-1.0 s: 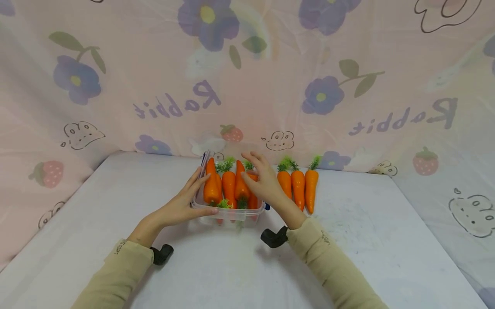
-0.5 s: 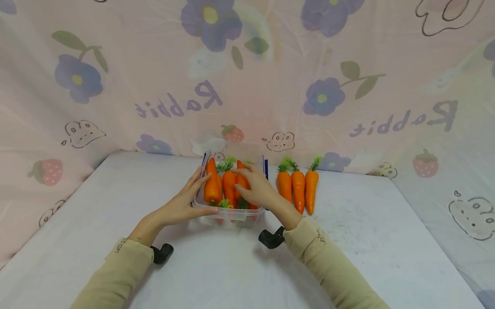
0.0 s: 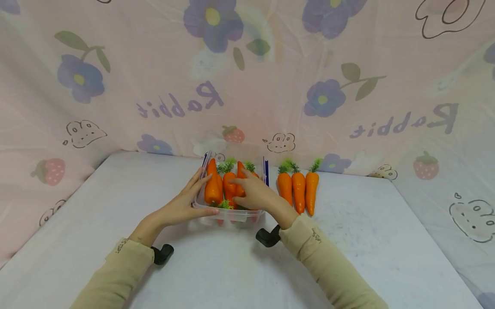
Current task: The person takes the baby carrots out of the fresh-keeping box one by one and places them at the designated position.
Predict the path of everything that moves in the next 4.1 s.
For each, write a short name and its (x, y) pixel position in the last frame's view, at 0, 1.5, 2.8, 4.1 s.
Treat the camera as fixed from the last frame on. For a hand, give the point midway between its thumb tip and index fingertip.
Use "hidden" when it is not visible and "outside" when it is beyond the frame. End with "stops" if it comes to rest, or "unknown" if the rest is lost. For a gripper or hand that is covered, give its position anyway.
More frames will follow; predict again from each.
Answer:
orange toy carrot with green leaves: (241, 181) (239, 174) (254, 168) (303, 168)
right hand: (232, 191) (233, 184) (254, 176) (312, 160)

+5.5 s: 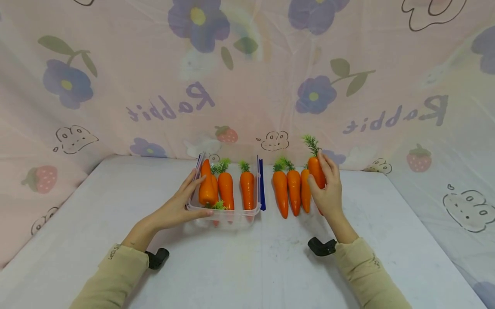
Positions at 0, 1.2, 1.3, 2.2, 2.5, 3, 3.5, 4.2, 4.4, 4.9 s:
orange toy carrot with green leaves: (316, 173) (319, 188) (319, 188) (321, 191) stops
right hand: (318, 164) (322, 174) stops

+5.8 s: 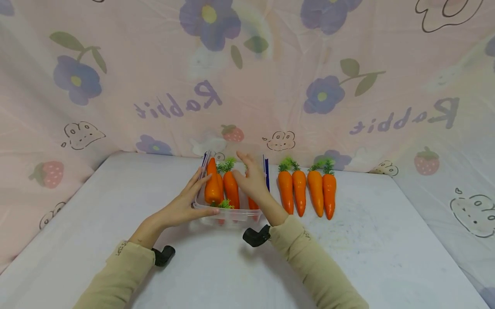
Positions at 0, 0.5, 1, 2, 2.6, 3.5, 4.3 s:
orange toy carrot with green leaves: (253, 201) (253, 201) (243, 191) (240, 177) (243, 170) (268, 168) (297, 174)
right hand: (237, 162) (237, 170) (237, 183) (233, 172) (239, 162) (263, 156) (294, 160)

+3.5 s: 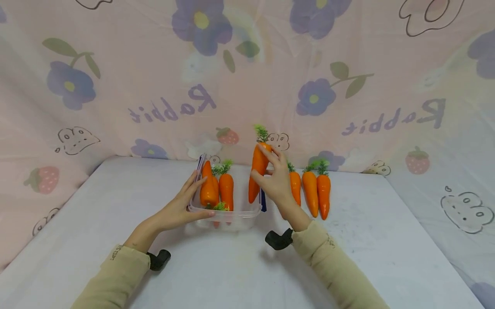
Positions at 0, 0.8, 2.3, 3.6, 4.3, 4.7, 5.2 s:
orange toy carrot with green leaves: (258, 169) (288, 175) (326, 180) (337, 194) stops
right hand: (257, 158) (288, 161) (326, 171) (341, 182) (337, 178) (325, 168) (308, 159)

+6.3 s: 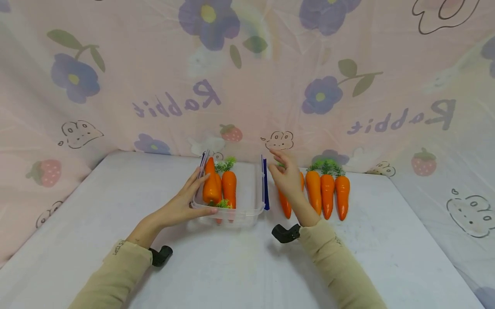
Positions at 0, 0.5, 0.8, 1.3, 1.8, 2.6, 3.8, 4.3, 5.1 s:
orange toy carrot with green leaves: (229, 188) (229, 188) (229, 188) (229, 188) (229, 188) (234, 186) (245, 172) (260, 171) (294, 175)
right hand: (272, 156) (249, 158) (239, 161) (229, 170) (223, 184) (229, 183) (241, 161) (257, 160) (292, 163)

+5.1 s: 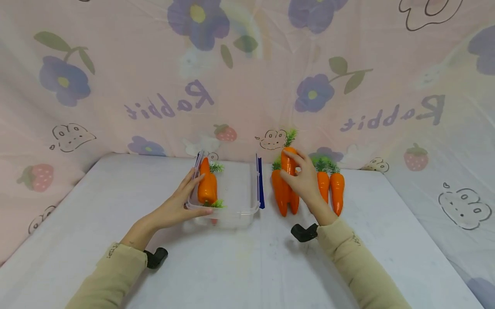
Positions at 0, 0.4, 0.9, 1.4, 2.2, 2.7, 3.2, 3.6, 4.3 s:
orange toy carrot with green leaves: (288, 173) (301, 175) (315, 181) (327, 183) (348, 188) (351, 195) stops
right hand: (286, 161) (299, 164) (314, 169) (328, 174) (351, 177) (357, 184) (357, 183) (350, 175) (310, 162)

